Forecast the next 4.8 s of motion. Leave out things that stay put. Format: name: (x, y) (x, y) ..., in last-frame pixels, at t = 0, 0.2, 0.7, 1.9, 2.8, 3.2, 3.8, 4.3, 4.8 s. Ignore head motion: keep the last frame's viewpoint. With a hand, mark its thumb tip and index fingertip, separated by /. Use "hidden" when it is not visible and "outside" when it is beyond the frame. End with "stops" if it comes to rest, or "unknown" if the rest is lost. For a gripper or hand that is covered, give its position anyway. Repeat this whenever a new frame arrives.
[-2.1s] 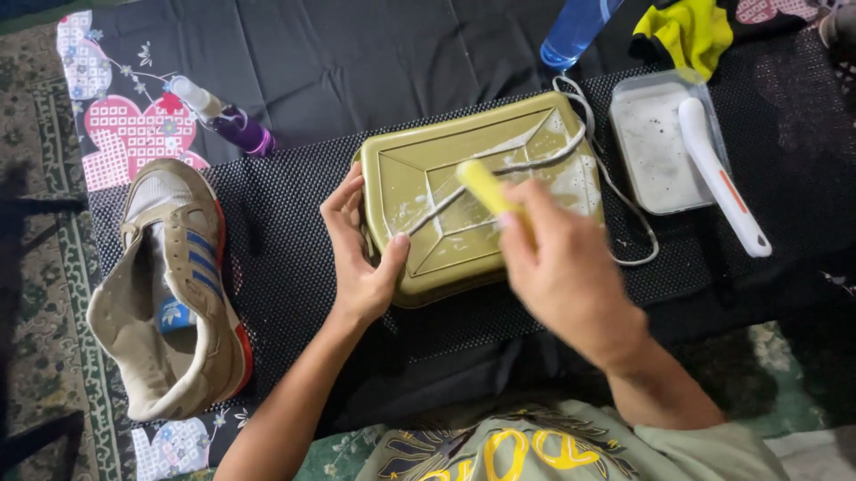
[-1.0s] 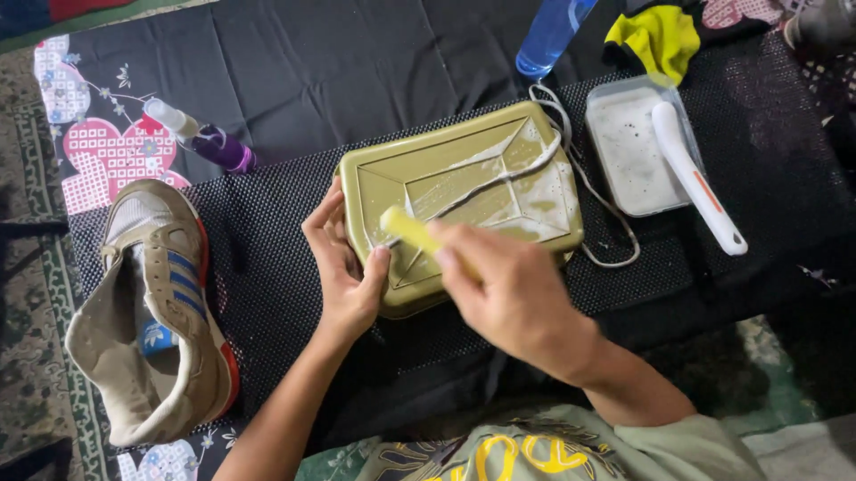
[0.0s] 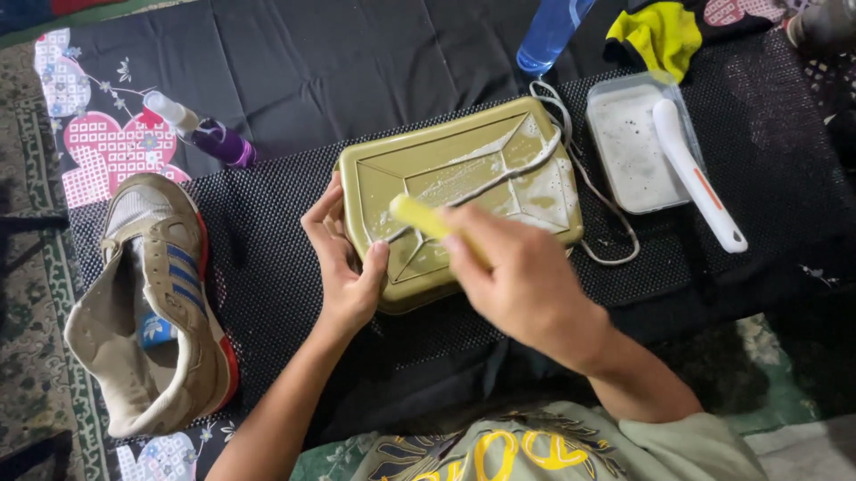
yellow scrub brush: (432, 224) (499, 197) (491, 192) (431, 219) (421, 246) (450, 228) (531, 179) (554, 164) (539, 163)
white shoelace: (544, 154) (546, 155) (545, 150) (540, 150) (540, 151) (542, 151) (551, 144) (559, 131) (555, 133)
right hand: (446, 239)/(435, 234) (510, 214)/(504, 207) (500, 204)/(493, 193) (448, 238)/(437, 226) (438, 262)/(436, 257) (465, 243)/(461, 239) (542, 194)/(535, 187) (555, 180)/(554, 172) (552, 181)/(549, 178)

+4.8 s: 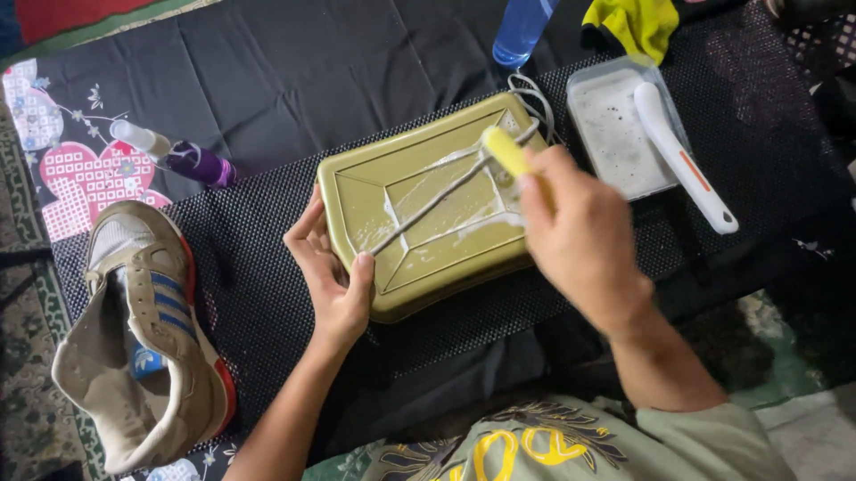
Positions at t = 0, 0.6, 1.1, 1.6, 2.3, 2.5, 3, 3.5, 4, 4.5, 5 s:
yellow scrub brush: (516, 163) (447, 203) (473, 187) (478, 186) (390, 258) (401, 247) (391, 284) (415, 249) (394, 266) (407, 252) (387, 285)
white shoelace: (530, 131) (520, 141) (519, 141) (519, 143) (513, 153) (512, 169) (512, 164) (521, 174) (508, 155) (509, 165) (513, 164)
left hand: (370, 255)/(317, 207) (370, 252)/(317, 205) (370, 255)/(317, 205) (371, 253)/(318, 205) (350, 259)/(312, 206) (307, 291)/(310, 195) (394, 233)/(439, 221) (399, 231)/(427, 156) (380, 237)/(427, 201) (406, 216)/(408, 155) (393, 209)/(431, 194)
right hand: (531, 180)/(528, 177) (457, 222)/(455, 210) (486, 205)/(486, 203) (490, 204)/(488, 199) (408, 277)/(393, 254) (424, 282)/(408, 252) (392, 296)/(406, 290) (435, 275)/(436, 261) (409, 279)/(409, 272) (422, 266)/(418, 252) (396, 312)/(395, 304)

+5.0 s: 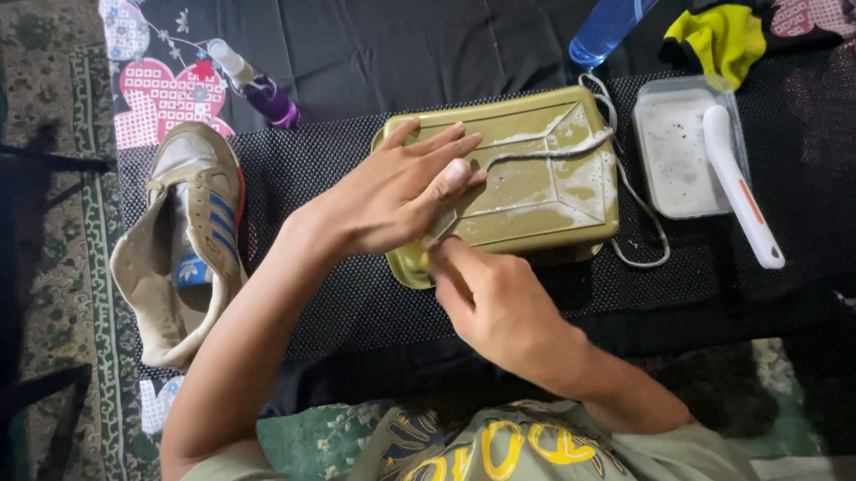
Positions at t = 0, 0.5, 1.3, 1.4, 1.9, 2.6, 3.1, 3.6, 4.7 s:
yellow scrub brush: (432, 246) (549, 153) (559, 146) (553, 141) (491, 216) (467, 214) (465, 237) (466, 246) (470, 257)
white shoelace: (586, 148) (533, 154) (545, 180) (540, 171) (568, 165) (574, 164) (578, 165) (579, 164) (587, 159)
left hand: (462, 169)/(491, 168) (431, 238)/(415, 223) (438, 228)/(414, 222) (440, 220)/(415, 209) (437, 215)/(414, 204) (473, 185)/(472, 162) (521, 173)/(519, 171) (530, 181)/(524, 168) (528, 171)/(483, 215)
right hand: (436, 273)/(436, 266) (544, 176)/(553, 144) (575, 171)/(588, 183) (566, 164)/(575, 160) (513, 240)/(494, 207) (485, 247)/(468, 204) (471, 261)/(467, 230) (465, 258)/(460, 236) (473, 273)/(461, 243)

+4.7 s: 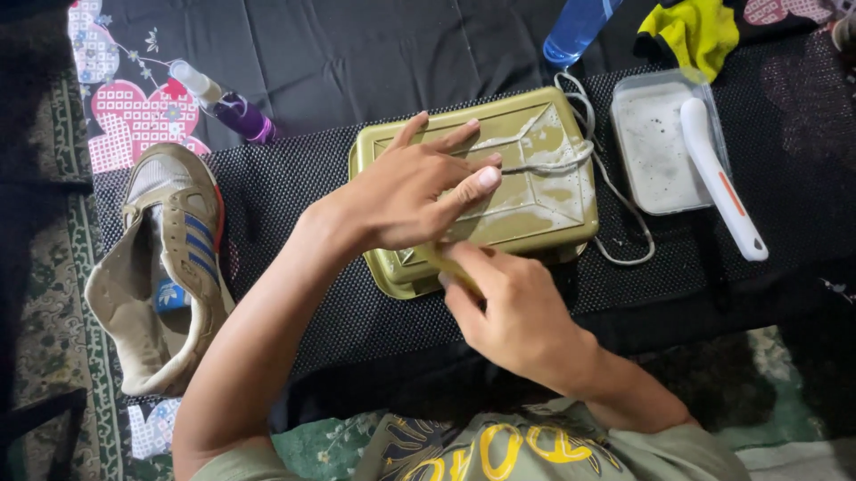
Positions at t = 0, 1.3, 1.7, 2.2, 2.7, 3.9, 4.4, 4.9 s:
yellow scrub brush: (449, 267) (508, 212) (469, 220) (526, 175) (490, 201) (476, 211) (478, 208) (536, 169)
white shoelace: (556, 166) (556, 166) (555, 164) (567, 160) (556, 157) (563, 158) (559, 152) (565, 148)
left hand: (497, 181)/(461, 224) (437, 232)/(417, 217) (431, 216)/(416, 216) stops
right hand: (453, 282)/(439, 253) (520, 233)/(510, 205) (479, 242)/(467, 210) (535, 199)/(530, 163) (502, 226)/(491, 191) (493, 231)/(475, 201) (492, 226)/(475, 206) (548, 187)/(540, 158)

